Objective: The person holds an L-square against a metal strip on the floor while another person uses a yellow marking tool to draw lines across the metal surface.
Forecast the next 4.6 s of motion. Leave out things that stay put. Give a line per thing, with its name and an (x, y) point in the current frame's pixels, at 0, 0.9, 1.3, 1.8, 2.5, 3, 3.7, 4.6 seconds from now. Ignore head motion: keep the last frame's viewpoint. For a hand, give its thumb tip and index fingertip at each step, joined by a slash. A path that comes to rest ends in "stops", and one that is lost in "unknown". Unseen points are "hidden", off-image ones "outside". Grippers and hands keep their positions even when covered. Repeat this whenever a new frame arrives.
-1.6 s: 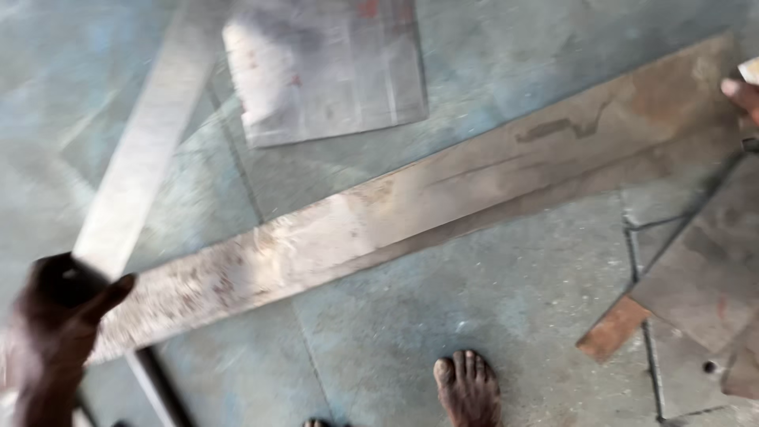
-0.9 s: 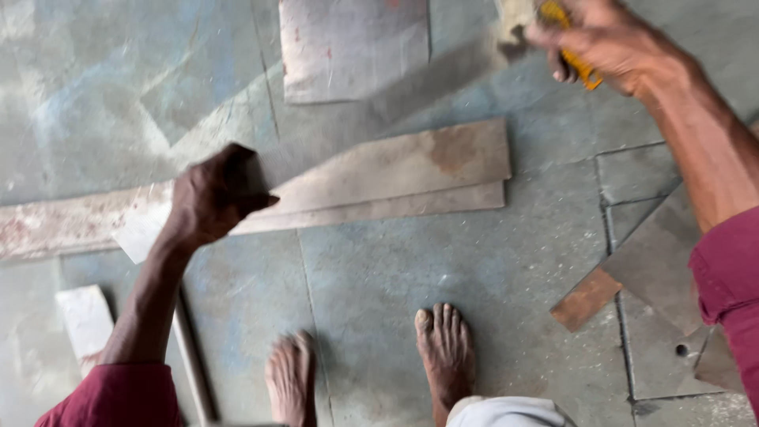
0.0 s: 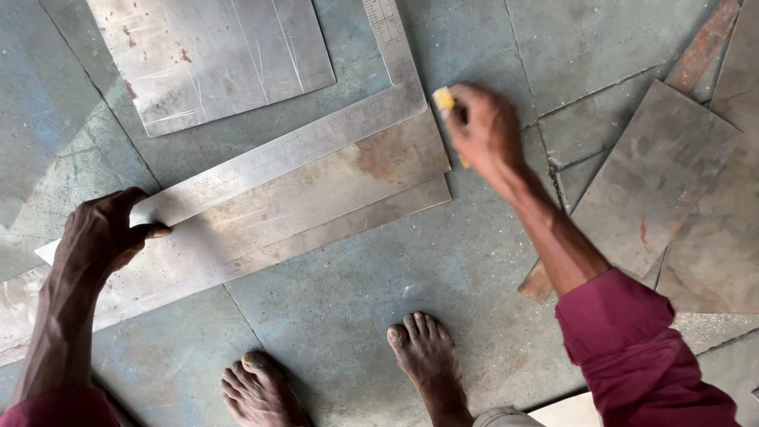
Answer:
steel L-square ruler: (279, 158) (283, 148) (280, 155) (283, 148) (292, 153) (280, 149) (279, 150) (294, 149)
yellow marking tool: (448, 109) (434, 80) (427, 66) (451, 67) (475, 94) (457, 89) (450, 94) (437, 127)
left hand: (171, 233)/(144, 201) (171, 226)/(154, 186) (175, 228)/(158, 186) (181, 224)/(165, 190) (187, 223)/(177, 191) (179, 224)/(163, 185) (182, 225)/(166, 186) (185, 223)/(169, 188)
right hand: (454, 107)/(453, 94) (447, 175)/(449, 149) (422, 100)/(424, 55) (443, 87)/(447, 62) (473, 90)/(474, 95) (465, 99)/(467, 102) (453, 102)/(453, 85) (424, 142)/(429, 125)

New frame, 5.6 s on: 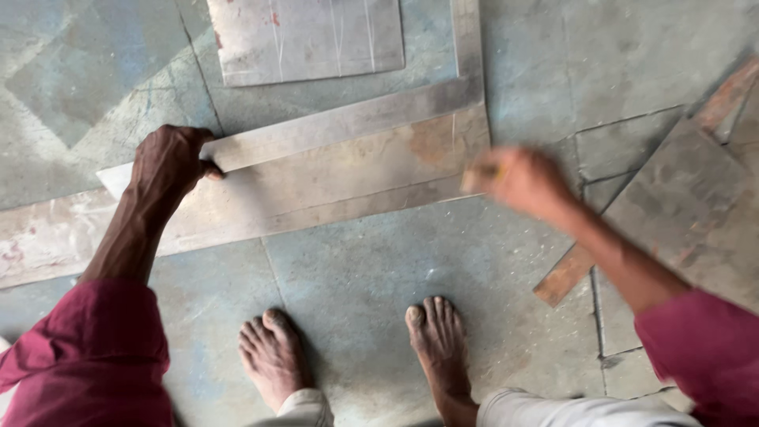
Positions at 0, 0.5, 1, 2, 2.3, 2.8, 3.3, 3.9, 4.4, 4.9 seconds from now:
steel L-square ruler: (334, 126) (356, 92) (337, 124) (350, 114) (350, 118) (348, 113) (352, 114) (360, 119) (357, 111) (360, 112)
yellow marking tool: (484, 174) (471, 151) (458, 128) (438, 135) (426, 135) (421, 218) (398, 137) (392, 139) (364, 146) (358, 162)
left hand: (218, 178)/(212, 145) (218, 140)/(215, 106) (216, 166)/(212, 132) (220, 161)/(216, 126) (223, 160)/(218, 135) (219, 152)/(216, 125) (224, 158)/(219, 131) (227, 160)/(221, 134) (221, 159)/(213, 128) (220, 151)/(214, 132)
right hand: (469, 185)/(476, 169) (453, 249)/(448, 231) (445, 133)/(449, 115) (423, 151)/(426, 133) (413, 145)/(420, 129) (414, 229)/(416, 213) (388, 146)/(393, 129) (389, 167)/(396, 159) (352, 154)/(349, 133) (364, 180)/(363, 178)

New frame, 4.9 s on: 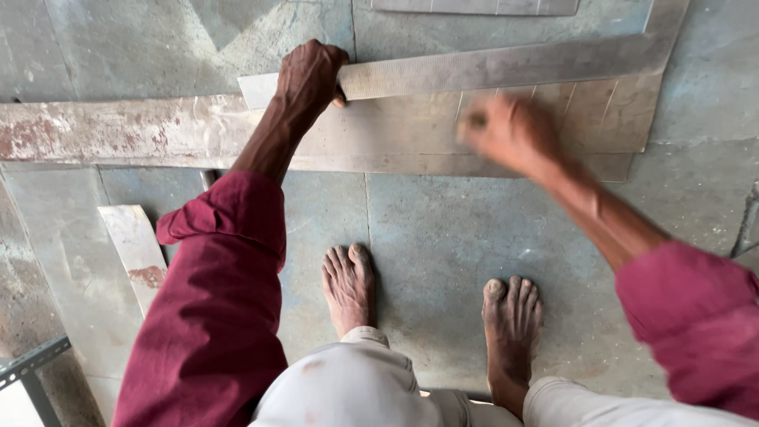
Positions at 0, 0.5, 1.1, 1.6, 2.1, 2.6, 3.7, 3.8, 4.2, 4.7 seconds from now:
steel L-square ruler: (486, 69) (491, 58) (487, 69) (471, 68) (356, 64) (303, 75) (324, 79) (324, 79) (322, 92) (322, 92)
yellow marking tool: (474, 121) (470, 96) (458, 104) (410, 233) (446, 121) (483, 5) (488, 20) (491, 26) (563, 25) (456, 102)
left hand: (340, 84)/(338, 65) (345, 89)/(333, 64) (353, 90)/(347, 72) (348, 92)/(354, 62) (251, 82)/(243, 49) (184, 115)/(170, 82) (195, 106)/(183, 97) (195, 107)/(183, 95) (207, 116)/(191, 96) (200, 116)/(197, 93)
right hand: (476, 141)/(474, 140) (454, 109)/(464, 88) (451, 107)/(457, 95) (404, 248)/(403, 228) (466, 126)/(457, 103) (472, 41)/(496, 22) (480, 45)/(488, 30) (483, 49)/(500, 29) (569, 32)/(563, 14) (442, 112)/(449, 95)

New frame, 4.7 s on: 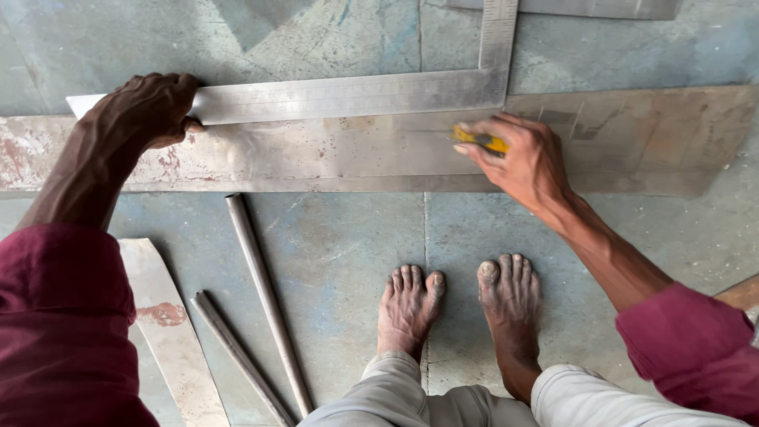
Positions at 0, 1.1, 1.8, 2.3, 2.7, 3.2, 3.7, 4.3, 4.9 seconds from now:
steel L-square ruler: (326, 98) (334, 88) (340, 103) (360, 109) (414, 143) (325, 127) (489, 84) (496, 79) (493, 84)
yellow marking tool: (480, 140) (442, 173) (420, 165) (597, 142) outside outside outside (710, 76) (711, 96)
long stacked metal strips: (362, 152) (362, 152) (362, 152) (360, 160) (355, 129) (396, 108) (418, 93) stops
left hand: (188, 129)/(184, 101) (182, 112)/(187, 85) (198, 130)/(193, 109) (227, 146)/(213, 117) (315, 231)/(298, 211) (233, 227)/(213, 219) (358, 121)/(356, 77) (370, 115)/(389, 64) (364, 127)/(381, 78)
right hand: (463, 150)/(473, 131) (432, 187)/(438, 175) (433, 178)/(444, 181) (697, 151)/(723, 144) (735, 127)/(756, 131) (741, 31)/outside outside (698, 98)/(719, 86) (724, 81)/(745, 71)

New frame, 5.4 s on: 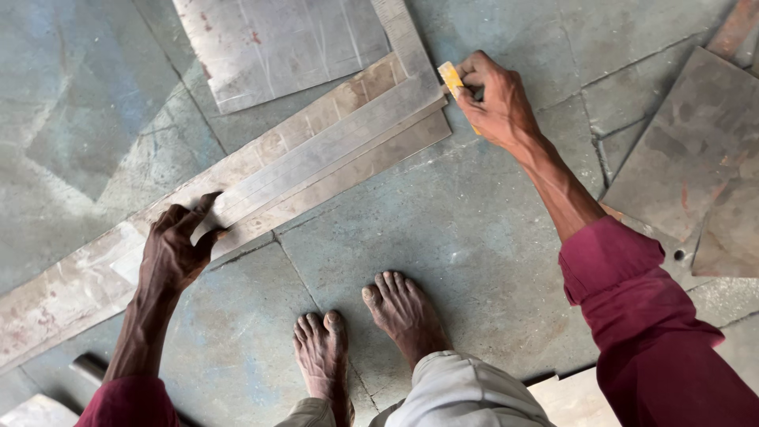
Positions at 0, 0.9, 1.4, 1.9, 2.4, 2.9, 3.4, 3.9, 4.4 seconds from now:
steel L-square ruler: (314, 152) (322, 154) stops
yellow marking tool: (455, 87) (459, 97) (449, 121) (446, 161) (419, 138) (426, 165) (396, 153) (393, 150) (366, 168)
left hand: (226, 234)/(218, 193) (233, 230)/(224, 190) (231, 232)/(225, 192) (233, 232)/(224, 196) (234, 232)/(225, 193) (236, 224)/(228, 191) stops
right hand: (461, 88)/(462, 71) (466, 92)/(460, 81) (441, 130)/(438, 114) (448, 152)/(454, 145) (414, 148)/(411, 131) (430, 171)/(431, 165) (389, 165)/(388, 150) (392, 159)/(393, 142) (362, 183)/(356, 165)

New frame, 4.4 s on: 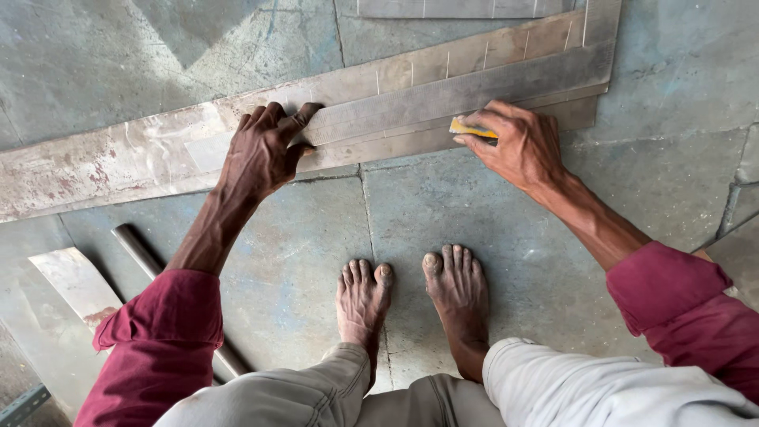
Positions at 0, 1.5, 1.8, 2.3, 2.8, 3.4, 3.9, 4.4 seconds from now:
steel L-square ruler: (433, 101) (443, 108) (450, 103) (455, 102) (344, 106) (245, 146) (243, 149) (264, 149)
yellow marking tool: (473, 129) (447, 177) (425, 145) (423, 139) (405, 109) (384, 72) (386, 79) (352, 151)
left hand: (312, 149)/(317, 102) (326, 147)/(329, 106) (327, 153)/(330, 109) (328, 151)/(329, 107) (223, 145)/(220, 116) (142, 200)/(123, 176) (146, 195)/(124, 174) (161, 196)/(136, 171)
right hand: (461, 144)/(463, 122) (449, 159)/(456, 155) (419, 156)/(421, 138) (418, 149)/(423, 139) (506, 57)/(505, 43) (385, 92)/(395, 65) (385, 100)/(397, 74) (348, 161)/(344, 143)

